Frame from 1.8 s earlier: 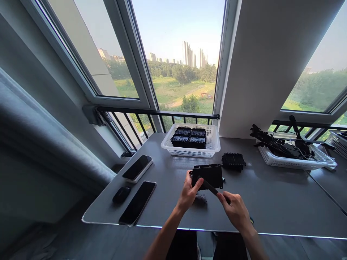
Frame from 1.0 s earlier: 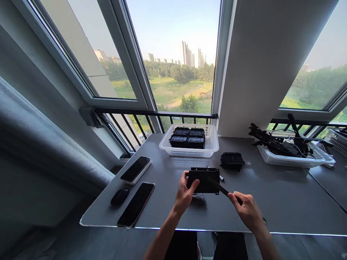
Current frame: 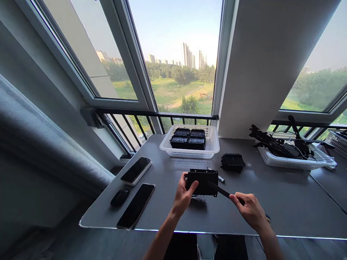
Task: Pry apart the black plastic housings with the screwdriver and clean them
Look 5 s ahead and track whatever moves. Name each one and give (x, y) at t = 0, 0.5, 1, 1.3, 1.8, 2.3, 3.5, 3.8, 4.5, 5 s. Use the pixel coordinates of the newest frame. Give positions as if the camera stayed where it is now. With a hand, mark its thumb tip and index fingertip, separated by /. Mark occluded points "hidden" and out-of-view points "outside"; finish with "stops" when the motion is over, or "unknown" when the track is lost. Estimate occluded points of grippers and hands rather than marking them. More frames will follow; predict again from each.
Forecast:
black plastic housing: (202, 182) (199, 181) (208, 186) (208, 185) (206, 184) (208, 182) (203, 189) (200, 187) (199, 187) (197, 187)
flat file with yellow-black handle: (237, 199) (239, 200) (229, 188) (228, 188) (221, 200) (221, 191) (225, 194) (228, 192) (225, 192) (230, 190)
left hand: (198, 181)/(194, 178) (196, 179)/(192, 177) (203, 185)/(198, 182) (202, 184)/(198, 183) (210, 192)/(207, 192) (210, 193)/(209, 184) (201, 187)/(190, 180) (198, 186)/(184, 178) (198, 186)/(183, 178) (195, 187)/(182, 181)
right hand: (231, 197)/(240, 209) (230, 198)/(240, 210) (217, 187)/(226, 194) (218, 185)/(226, 194) (210, 188)/(209, 180) (212, 186)/(210, 189) (218, 192)/(226, 203) (222, 190)/(232, 201) (220, 190)/(228, 202) (219, 190)/(227, 198)

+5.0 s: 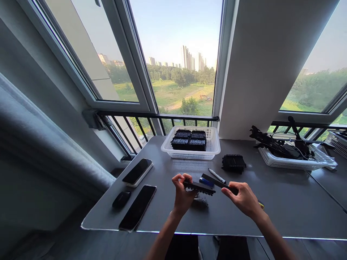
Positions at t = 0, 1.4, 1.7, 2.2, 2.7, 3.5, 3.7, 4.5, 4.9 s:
black plastic housing: (200, 188) (208, 146) (203, 144) (198, 140) (201, 143) stops
flat file with yellow-black handle: (232, 190) (230, 151) (220, 147) (223, 142) (217, 149) (217, 148) (217, 148) (216, 147) (219, 149)
left hand: (197, 188)/(184, 181) (205, 151)/(197, 135) (202, 144)/(200, 138) (196, 142)/(196, 139) (197, 145)/(200, 142) stops
right hand: (221, 190)/(229, 199) (220, 146)/(221, 144) (214, 141)/(214, 143) (220, 138)/(225, 148) (209, 147)/(217, 152) (211, 146)/(219, 152) (211, 145)/(218, 152) (210, 145)/(218, 152) (213, 146)/(220, 153)

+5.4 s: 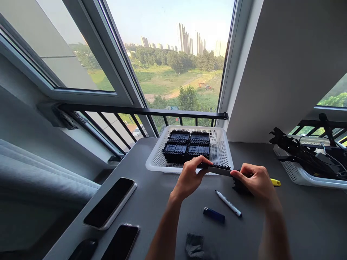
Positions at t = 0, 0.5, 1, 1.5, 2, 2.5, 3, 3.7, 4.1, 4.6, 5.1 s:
black plastic housing: (214, 167) (212, 167) (215, 167) (216, 160) (205, 171) (198, 207) (194, 224) (184, 226) (190, 214) (198, 183) (201, 173)
flat file with yellow-black handle: (243, 176) (247, 173) (236, 169) (241, 169) (252, 191) (261, 239) (256, 247) (258, 245) (255, 243) stops
left hand: (209, 170)/(211, 167) (209, 171)/(210, 166) (211, 167)/(211, 165) (208, 159)/(202, 148) (187, 159)/(203, 150) (177, 191)/(207, 186) (171, 211)/(204, 200) (163, 211)/(189, 205) (171, 199)/(194, 196) (180, 170)/(204, 163) (186, 160)/(205, 156)
right hand: (233, 173)/(244, 182) (239, 171)/(246, 179) (226, 169)/(228, 170) (226, 171)/(234, 174) (253, 195)/(251, 185) (257, 247)/(252, 233) (252, 249)/(246, 233) (253, 244)/(248, 230) (236, 210)/(233, 201) (231, 204)/(228, 199) (199, 250)/(191, 249)

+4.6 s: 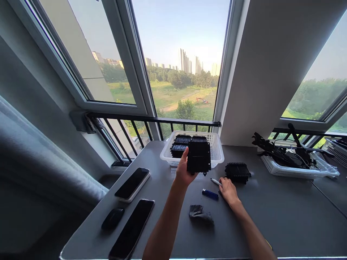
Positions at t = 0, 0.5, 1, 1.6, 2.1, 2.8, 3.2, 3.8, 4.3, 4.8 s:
black plastic housing: (198, 157) (201, 152) (202, 154) (193, 151) (199, 153) (206, 158) (200, 153) (199, 153) (205, 155) (199, 153)
small gray cloth: (201, 215) (197, 211) (223, 157) (205, 158) (209, 153) (213, 150) (205, 158) (209, 157) (207, 154) (201, 164)
left hand: (189, 148)/(202, 147) (192, 144)/(203, 143) (195, 145)/(205, 145) (185, 143)/(197, 142) (190, 144)/(202, 142) (202, 148)/(208, 147) (193, 144)/(204, 143) (192, 143)/(202, 142) (196, 145)/(208, 144) (191, 143)/(203, 142)
right hand: (221, 185)/(220, 183) (198, 215)/(192, 215) (223, 152)/(220, 147) (211, 164)/(202, 156) (211, 159)/(206, 150) (213, 157)/(210, 147) (206, 164)/(201, 155) (212, 159)/(206, 157) (208, 163)/(203, 152) (204, 167)/(199, 167)

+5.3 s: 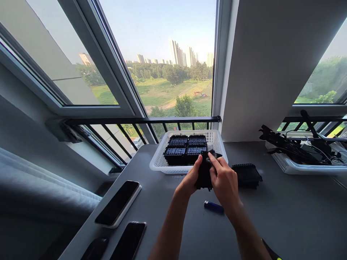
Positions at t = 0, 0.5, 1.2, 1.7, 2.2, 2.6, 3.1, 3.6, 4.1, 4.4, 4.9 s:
black plastic housing: (207, 170) (201, 165) (207, 167) (196, 161) (206, 167) (202, 161) (199, 162) (201, 165) (201, 169) (198, 171) (194, 164)
small gray cloth: (211, 156) (200, 165) (207, 169) (194, 176) (204, 157) (197, 178) (198, 166) (218, 156) (216, 158) (214, 158) (215, 177)
left hand: (201, 155)/(213, 157) (191, 151)/(205, 150) (197, 155)/(209, 153) (184, 149)/(199, 146) (202, 155)/(211, 154) (195, 156)/(197, 149) (193, 151)/(207, 153) (199, 155)/(196, 150) (202, 158)/(197, 156) (200, 158)/(195, 156) (192, 153)/(190, 151)
right hand: (214, 166)/(209, 152) (202, 179)/(194, 165) (209, 165)/(204, 153) (199, 180)/(189, 179) (208, 170)/(200, 154) (201, 184)/(191, 184) (204, 174)/(194, 161) (221, 162)/(213, 153) (218, 164)/(210, 155) (214, 165)/(206, 156) (217, 182)/(207, 177)

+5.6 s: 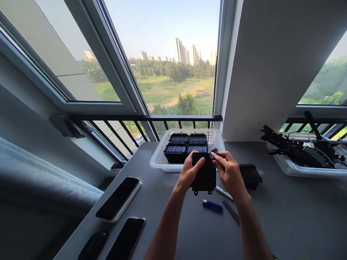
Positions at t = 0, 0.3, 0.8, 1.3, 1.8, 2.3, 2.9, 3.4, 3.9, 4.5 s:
black plastic housing: (204, 172) (198, 166) (203, 171) (199, 168) (203, 171) (206, 175) (197, 167) (205, 178) (194, 157) (202, 152)
small gray cloth: (215, 155) (205, 166) (218, 155) (204, 165) (213, 157) (204, 158) (203, 164) (202, 159) (204, 170) (222, 161)
left hand: (206, 159)/(202, 158) (197, 153)/(194, 154) (200, 154)/(200, 157) (193, 151)/(194, 156) (197, 153)/(199, 157) (200, 153)/(204, 160) (187, 150)/(193, 155) (194, 153)/(206, 162) (186, 149)/(186, 151) (195, 153)/(192, 149)
right hand: (215, 161)/(209, 151) (208, 173)/(197, 169) (221, 163)/(215, 153) (207, 172)/(197, 168) (217, 165)/(210, 156) (207, 167)/(197, 163) (208, 173)/(198, 166) (206, 168)/(194, 162) (209, 178)/(199, 175) (222, 156)/(222, 152)

